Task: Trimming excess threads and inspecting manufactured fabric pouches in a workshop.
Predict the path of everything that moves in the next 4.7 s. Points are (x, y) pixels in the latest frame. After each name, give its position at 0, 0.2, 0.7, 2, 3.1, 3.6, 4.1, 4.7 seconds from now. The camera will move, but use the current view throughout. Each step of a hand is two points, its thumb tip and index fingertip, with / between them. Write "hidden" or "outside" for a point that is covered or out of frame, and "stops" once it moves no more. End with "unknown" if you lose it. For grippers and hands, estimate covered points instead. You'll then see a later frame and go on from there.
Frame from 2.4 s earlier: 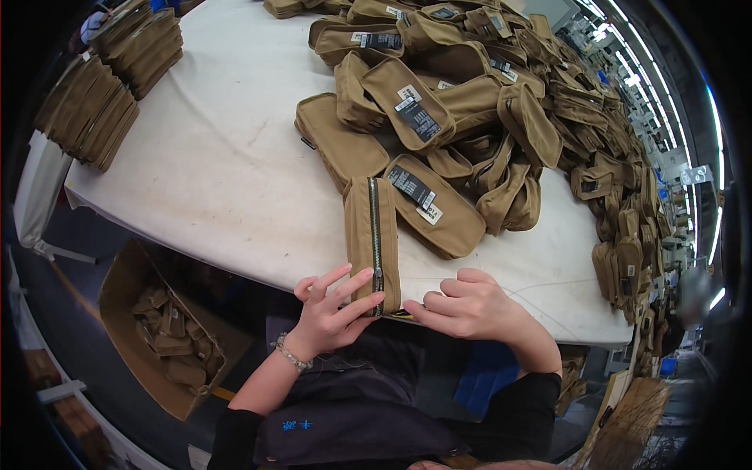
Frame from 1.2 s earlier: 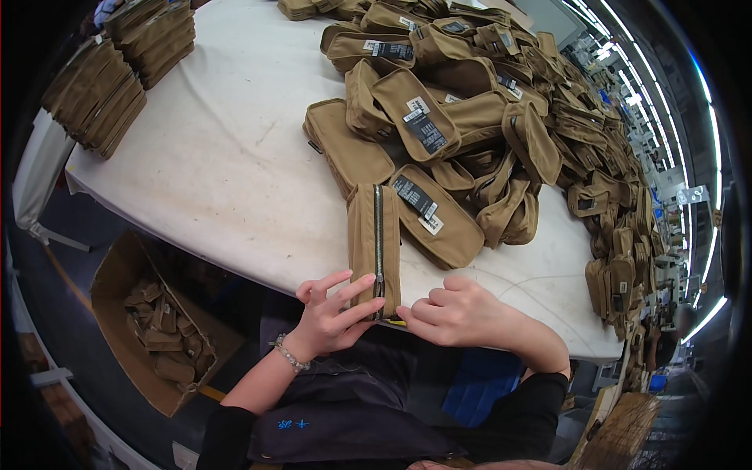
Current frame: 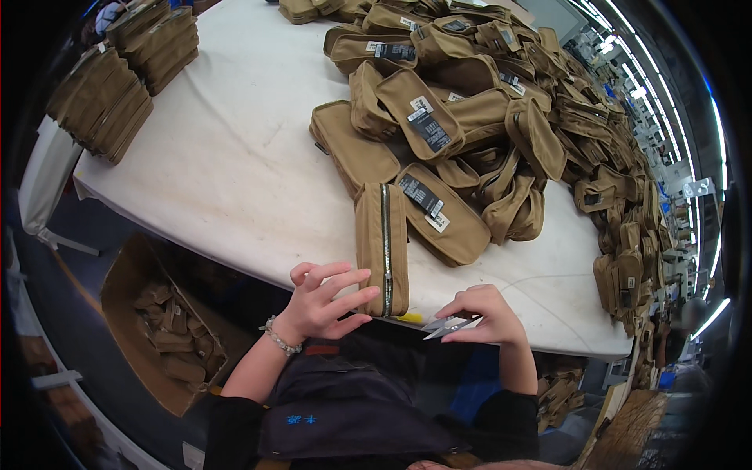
metal thread snips: (450, 325) (442, 306) (441, 285) (451, 239) (442, 226) (452, 231) (431, 247) (434, 243)
left hand: (370, 318)/(374, 290) (378, 313)/(386, 294) (380, 395)/(359, 372) (376, 224)/(382, 215) (382, 248)/(383, 236) (378, 232)/(376, 220) (382, 232)/(379, 223) (388, 239)/(386, 229)
right hand: (444, 336)/(442, 319) (438, 320)/(433, 306) (435, 298)/(428, 285) (406, 261)/(429, 249) (394, 247)/(419, 227) (434, 236)/(436, 213) (412, 258)/(437, 244) (411, 258)/(438, 245)

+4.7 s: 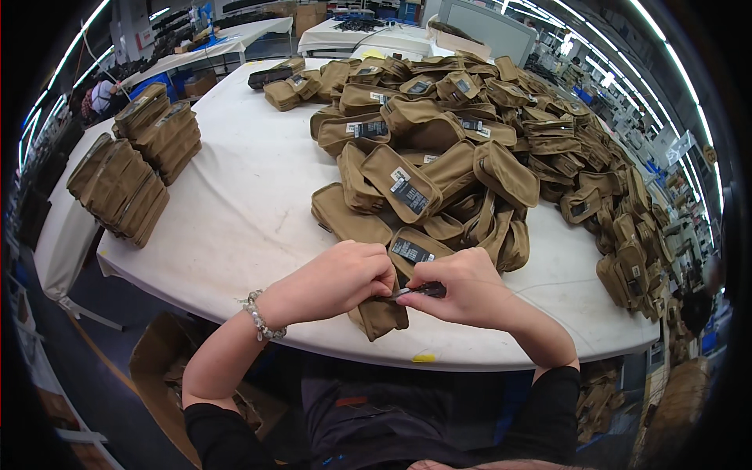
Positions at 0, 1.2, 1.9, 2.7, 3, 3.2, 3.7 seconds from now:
left hand: (383, 294)/(381, 286) (387, 296)/(385, 287) (385, 296)/(383, 287) (379, 297)/(373, 292) (373, 342)/(356, 338) (371, 349)/(352, 327) (385, 330)/(405, 279)
right hand: (403, 305)/(424, 291) (406, 302)/(423, 289) (404, 301)/(419, 290) (409, 313)/(421, 297) (412, 311)/(420, 296) (409, 315)/(421, 298) (417, 314)/(429, 299)

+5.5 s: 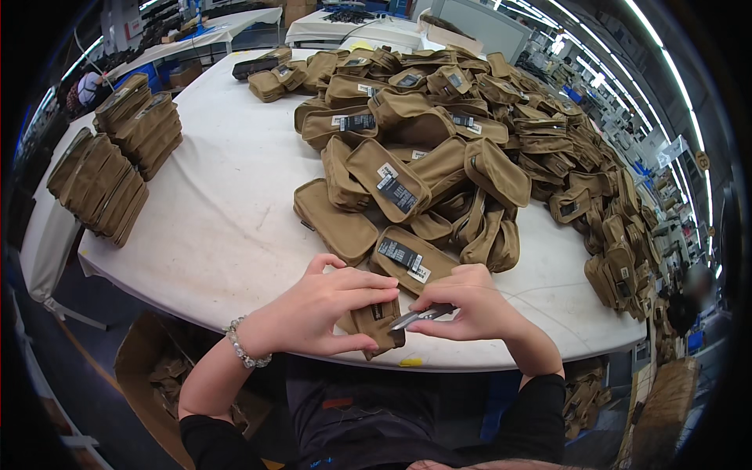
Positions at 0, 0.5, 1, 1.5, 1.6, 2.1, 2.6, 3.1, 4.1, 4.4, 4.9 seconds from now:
tan zippered fabric pouch: (374, 317) (374, 317) (370, 317) (370, 317) (369, 317) (368, 309) (357, 305) (352, 299) (353, 287) stops
metal thread snips: (422, 315) (416, 312) (417, 311) (421, 311) (439, 300) (416, 307) (398, 299) (394, 288) (402, 259) (392, 260) (394, 258)
left hand: (372, 350)/(397, 295) (374, 349)/(399, 293) (371, 350)/(395, 291) (371, 350)/(396, 291) (367, 348)/(392, 290) (366, 330)/(385, 281) (365, 312)/(367, 287) (355, 290)/(358, 279) (353, 259)/(349, 258) stops
right hand: (414, 330)/(426, 316) (419, 317)/(433, 308) (412, 316)/(424, 303) (411, 318)/(422, 301) (412, 317)/(422, 295) (385, 313)/(387, 308) (368, 308)/(370, 303) (366, 291)/(364, 290) (393, 266)/(403, 254) (381, 269)/(391, 256) (384, 269)/(393, 259)

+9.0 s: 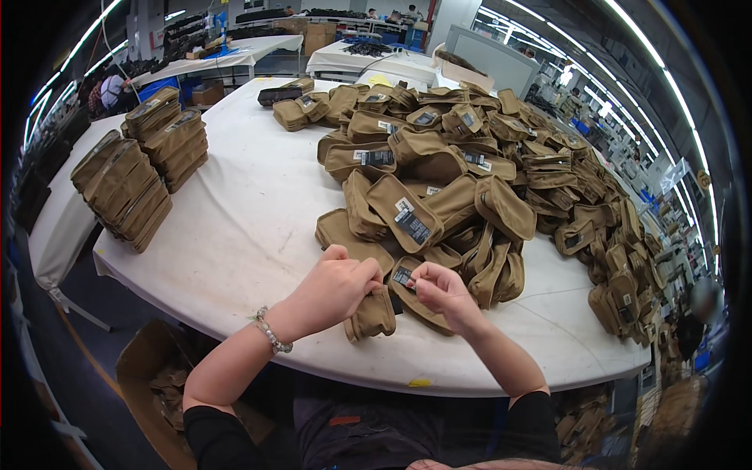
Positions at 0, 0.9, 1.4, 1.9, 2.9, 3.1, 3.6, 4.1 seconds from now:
tan zippered fabric pouch: (371, 310) (375, 332) (379, 347) (371, 352) stops
metal thread snips: (414, 283) (425, 319) (426, 330) (421, 342) (423, 364) stops
left hand: (377, 286)/(370, 285) (369, 366)/(378, 330) (380, 377)/(383, 321) (377, 385)/(382, 343) (380, 388)/(383, 353) (380, 389)/(380, 354) (386, 391)/(381, 353) (388, 389)/(382, 350)
right hand: (408, 292)/(406, 288) (403, 331)/(398, 321) (405, 342)/(399, 336) (411, 358)/(411, 322) (414, 371)/(409, 350) (418, 374)/(413, 353) (425, 370)/(416, 352) (436, 376)/(415, 357)

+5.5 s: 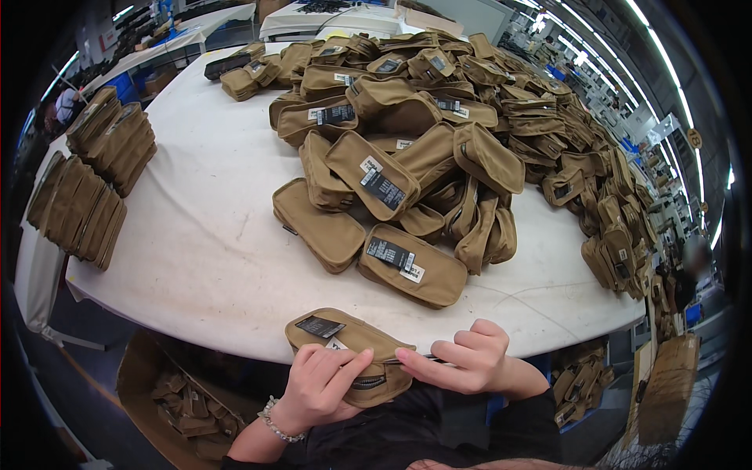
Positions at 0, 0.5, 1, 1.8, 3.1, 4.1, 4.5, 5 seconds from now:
tan zippered fabric pouch: (351, 354) hidden hidden (351, 356) (331, 333) (337, 328) (335, 334) (337, 334)
metal thread snips: (421, 358) (420, 353) (421, 362) (423, 357) (391, 353) (390, 347) (383, 360) (371, 360)
right hand: (414, 358)/(402, 350) (409, 359)/(397, 348) (412, 370)/(403, 355) (414, 363)/(405, 350) (350, 348)/(360, 348) (354, 351)/(360, 336) (349, 364)/(358, 339) (380, 369)/(385, 351)

